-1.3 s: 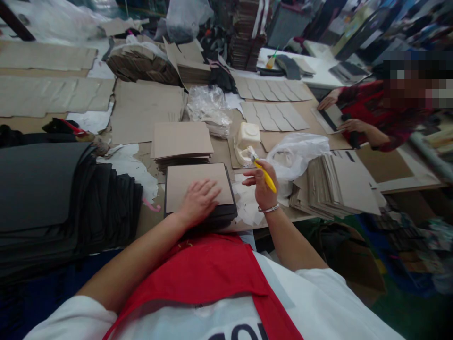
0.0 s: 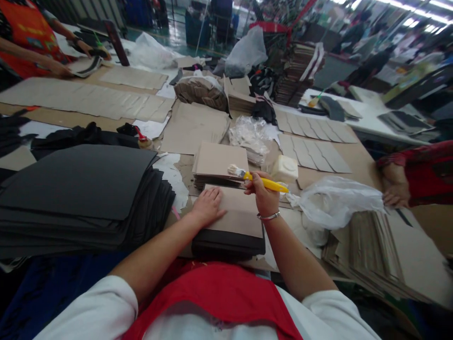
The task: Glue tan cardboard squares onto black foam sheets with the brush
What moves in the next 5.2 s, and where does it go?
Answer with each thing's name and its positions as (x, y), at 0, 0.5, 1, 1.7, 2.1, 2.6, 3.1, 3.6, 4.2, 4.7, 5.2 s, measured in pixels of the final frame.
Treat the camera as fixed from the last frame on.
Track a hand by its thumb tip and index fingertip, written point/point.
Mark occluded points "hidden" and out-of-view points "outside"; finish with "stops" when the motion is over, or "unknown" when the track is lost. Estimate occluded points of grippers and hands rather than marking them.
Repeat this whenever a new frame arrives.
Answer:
yellow glue brush: (258, 179) (277, 198) (235, 195) (261, 196) (259, 199) (263, 198) (245, 176) (235, 179) (264, 195) (232, 197) (284, 196)
tan cardboard square: (232, 211) (241, 221) (235, 218) (238, 220) (238, 220) (240, 223) (237, 220) (237, 221) (240, 222) (235, 225) (241, 222)
black foam sheet: (229, 239) (240, 248) (242, 247) (241, 249) (240, 251) (244, 251) (244, 251) (244, 250) (244, 251) (237, 253) (244, 251)
left hand: (226, 210)/(223, 193) (209, 213)/(208, 204) (228, 262)/(237, 235) (214, 209)/(210, 197) (214, 209)/(209, 198) (217, 218)/(219, 209) (213, 222)/(221, 213) (213, 221)/(219, 210) (215, 221)/(219, 210) (218, 224)/(216, 218) (230, 238)/(227, 229)
right hand: (253, 174)/(250, 174) (279, 193)/(270, 193) (228, 191)/(228, 196) (262, 189)/(257, 193) (264, 190)/(259, 196) (267, 193)/(265, 196) (244, 176)/(241, 176) (228, 185)/(229, 184) (264, 191)/(255, 189) (226, 193)/(226, 200) (277, 191)/(275, 199)

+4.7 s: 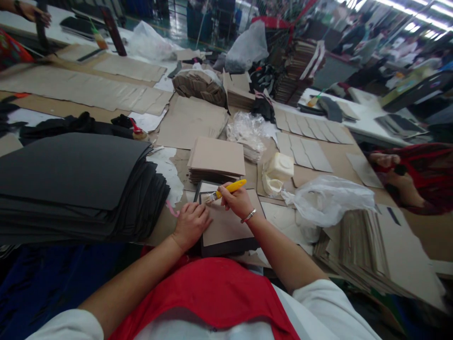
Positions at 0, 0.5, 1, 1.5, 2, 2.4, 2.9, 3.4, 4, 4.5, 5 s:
yellow glue brush: (226, 191) (278, 191) (263, 193) (315, 224) (262, 217) (263, 217) (299, 231) (287, 209) (258, 201) (257, 198) (245, 192)
black foam sheet: (229, 246) (236, 245) (242, 244) (220, 238) stops
white paper strip: hidden hidden hidden hidden (270, 225) (272, 223) (285, 228) (246, 210) (230, 192) stops
left hand: (211, 218)/(210, 212) (223, 232)/(220, 223) (228, 255)/(236, 234) (212, 247)/(220, 244) (212, 249)/(217, 241) (214, 246)/(217, 235) (237, 242)/(235, 218) (230, 218)/(225, 213) (209, 186)/(205, 179) (209, 185)/(204, 177) (216, 197)/(217, 195)
right hand: (220, 186)/(220, 193) (271, 185)/(269, 194) (258, 189)/(254, 194) (306, 218)/(301, 208) (256, 223)/(254, 220) (258, 223)/(256, 218) (283, 226)/(289, 222) (273, 207)/(279, 204) (251, 199)/(253, 194) (249, 200)/(251, 194) (241, 201)/(235, 193)

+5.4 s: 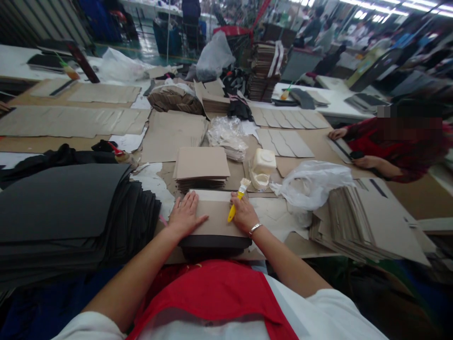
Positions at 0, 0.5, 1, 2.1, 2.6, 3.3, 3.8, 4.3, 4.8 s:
yellow glue brush: (238, 200) (242, 205) (241, 208) (231, 214) (255, 212) (216, 210) (215, 189) (258, 225) (204, 149)
black foam sheet: (60, 200) (60, 200) (60, 200) (178, 208) (215, 220) stops
left hand: (207, 214)/(199, 195) (219, 214)/(214, 195) (194, 222)/(180, 206) (209, 256)/(217, 243) (211, 254)/(219, 233) (220, 249)/(223, 236) (222, 249)/(224, 235) (221, 250)/(224, 238) (224, 178)/(218, 169)
right hand: (233, 207)/(229, 203) (237, 213)/(231, 204) (238, 215)/(234, 209) (216, 219)/(222, 212) (246, 217)/(247, 212) (209, 209)/(210, 209) (210, 187)/(211, 190) (252, 222)/(254, 230) (199, 146)/(201, 153)

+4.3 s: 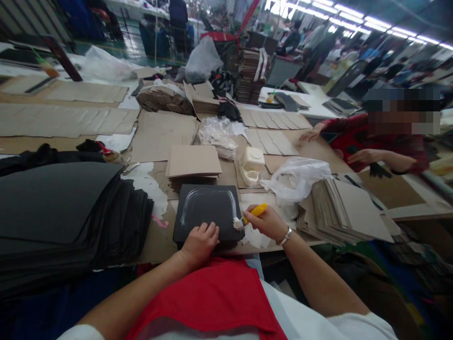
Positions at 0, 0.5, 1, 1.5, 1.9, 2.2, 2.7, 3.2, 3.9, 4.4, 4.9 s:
yellow glue brush: (251, 215) (197, 146) (205, 139) (235, 157) (244, 158) (250, 168) (257, 195) (243, 194) (245, 195) (242, 197) (241, 196)
tan cardboard square: (195, 160) (195, 160) (195, 160) (195, 160) (201, 133) hidden hidden hidden hidden hidden hidden
tan cardboard square: hidden hidden hidden hidden (203, 133) (213, 157) (221, 204) (210, 208) stops
left hand: (217, 243)/(219, 232) (217, 174)/(211, 166) (212, 171)/(206, 169) (209, 175)/(205, 166) (195, 150)/(195, 148) (203, 168)/(197, 164) (189, 197)/(188, 204) (182, 201)/(179, 210) (185, 201)/(182, 211) (184, 202)/(181, 212) (183, 202)/(178, 209)
right hand: (245, 213)/(247, 220) (192, 143)/(194, 150) (202, 138)/(202, 143) (227, 155)/(229, 160) (237, 156)/(236, 155) (241, 166)/(244, 165) (250, 193)/(250, 192) (236, 197)/(237, 196) stops

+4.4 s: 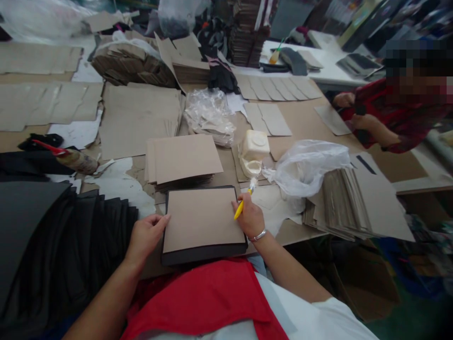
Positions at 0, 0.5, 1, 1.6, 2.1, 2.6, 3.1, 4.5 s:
yellow glue brush: (244, 200) (243, 199) (241, 199) (229, 202) (241, 209) (248, 215) (278, 216) (275, 197)
tan cardboard square: (203, 218) (205, 217) (204, 215) (207, 215) (204, 217) (202, 229) (189, 155) (188, 156)
left hand: (172, 214)/(170, 224) (171, 214)/(165, 224) (171, 216)/(167, 222) (205, 219)/(194, 196) (180, 204)/(182, 191) (175, 225)/(173, 209) (164, 143)/(156, 136) (198, 247)/(193, 227)
right hand: (237, 202)/(240, 200) (234, 202)/(238, 199) (236, 204)/(238, 199) (224, 211)/(217, 206) (232, 218)/(230, 210) (236, 220)/(237, 211) (262, 215)/(267, 205) (272, 193)/(267, 192)

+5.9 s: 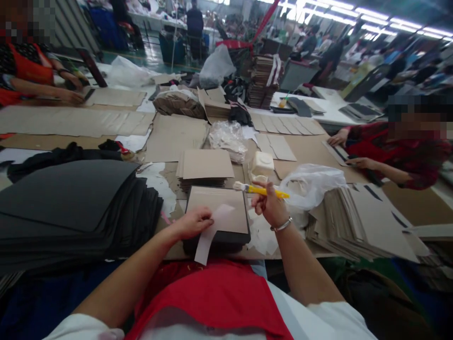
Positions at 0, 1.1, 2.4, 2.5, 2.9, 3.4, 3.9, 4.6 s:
yellow glue brush: (260, 191) (248, 198) (245, 189) (247, 188) (235, 198) (229, 198) (182, 198) (255, 198)
white paper strip: (211, 231) (218, 226) (215, 190) (216, 190) (215, 193) (215, 193) (215, 193) hidden
black foam sheet: (67, 192) (67, 192) (67, 192) (67, 192) (67, 192) (67, 192) (68, 190) (223, 217)
left hand: (215, 222)/(213, 226) (220, 223)/(216, 227) (196, 191)/(192, 179) (197, 190)/(192, 176) (212, 214)/(206, 195) (105, 217)/(78, 197) (111, 193)/(105, 196) (204, 236)/(200, 214)
right hand: (268, 181)/(251, 185) (234, 210)/(241, 201) (238, 191)/(240, 188) (239, 191)/(243, 186) (233, 207)/(226, 202) (218, 209)/(217, 202) (167, 209)/(169, 203) (244, 202)/(249, 198)

